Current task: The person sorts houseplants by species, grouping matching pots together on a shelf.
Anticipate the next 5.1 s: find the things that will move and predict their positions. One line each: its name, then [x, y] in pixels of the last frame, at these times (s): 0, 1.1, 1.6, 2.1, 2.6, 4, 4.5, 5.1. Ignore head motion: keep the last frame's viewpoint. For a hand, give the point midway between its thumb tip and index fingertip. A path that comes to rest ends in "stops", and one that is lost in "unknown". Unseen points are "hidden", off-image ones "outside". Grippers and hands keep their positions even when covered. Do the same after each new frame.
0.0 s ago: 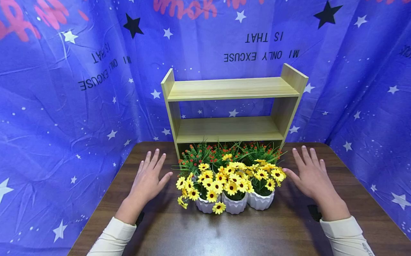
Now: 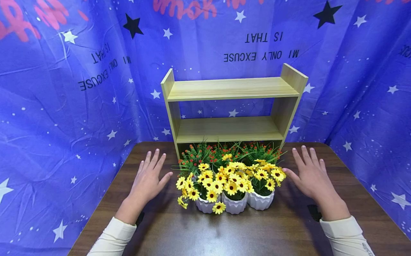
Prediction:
yellow daisies in white ribbed pot: [263, 186] [263, 186] [263, 186] [263, 186] [263, 186] [263, 187] [264, 184] [272, 167]

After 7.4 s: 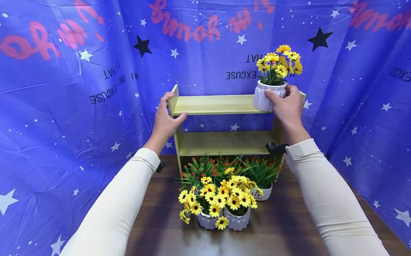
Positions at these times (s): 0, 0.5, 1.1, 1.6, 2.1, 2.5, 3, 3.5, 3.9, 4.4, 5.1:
yellow daisies in white ribbed pot: [238, 203] [238, 203] [238, 203] [238, 203] [238, 203] [238, 200] [238, 201] [238, 201] [239, 199] [243, 191] [251, 169]
right hand: [275, 88] [273, 85] [286, 128] [270, 172] [257, 192] [243, 207] [240, 209] [239, 210] [240, 208] [246, 201] [254, 180]

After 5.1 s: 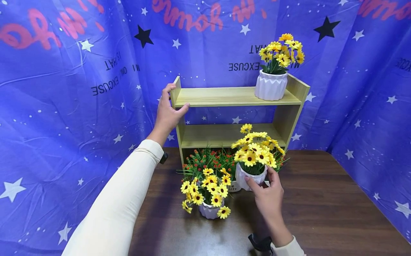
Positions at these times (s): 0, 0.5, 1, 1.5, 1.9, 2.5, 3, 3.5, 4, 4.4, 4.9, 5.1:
yellow daisies in white ribbed pot: [253, 161] [256, 132] [251, 97] [243, 83] [240, 75] [237, 71] stops
right hand: [256, 172] [257, 143] [252, 109] [244, 95] [242, 86] [238, 81] [239, 80] [254, 102] [256, 141] [258, 164] [242, 185] [235, 190]

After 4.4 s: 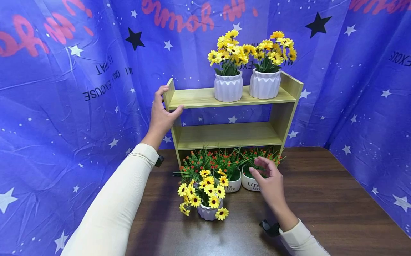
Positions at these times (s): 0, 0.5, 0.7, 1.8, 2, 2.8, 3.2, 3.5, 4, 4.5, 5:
yellow daisies in white ribbed pot: [205, 197] [205, 197] [205, 197] [203, 197] [200, 199] [199, 199] [198, 199] [200, 195] [208, 166] [217, 123] [207, 89]
right hand: [254, 164] [239, 185] [232, 190] [212, 205] [209, 207] [205, 208] [203, 208] [204, 202] [213, 173] [220, 131] [209, 100]

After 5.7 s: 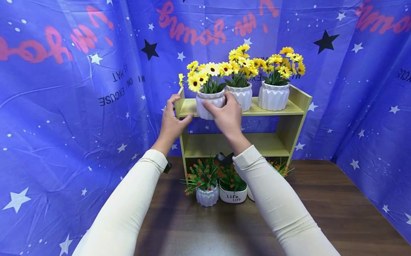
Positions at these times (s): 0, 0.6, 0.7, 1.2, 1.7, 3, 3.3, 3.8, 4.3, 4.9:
red-flowered grass in white 'Life' pot: [267, 179] [267, 179] [267, 179] [267, 179] [267, 179] [267, 179] [265, 179] [265, 180] [270, 179] [278, 153]
right hand: [210, 99] [206, 93] [205, 93] [210, 116] [232, 164] [276, 188] [275, 188] [271, 187] [276, 185] [284, 162]

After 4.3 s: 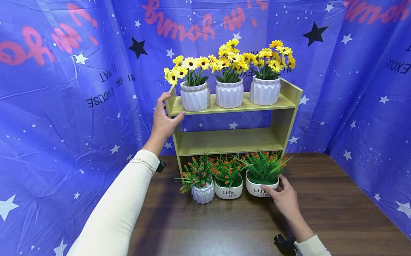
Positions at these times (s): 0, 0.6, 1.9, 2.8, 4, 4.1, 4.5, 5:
red-flowered grass in white 'Life' pot: [263, 174] [270, 148] [261, 128] stops
right hand: [271, 180] [277, 157] [271, 130] [247, 178] [236, 181] [237, 181] [239, 180] [241, 177]

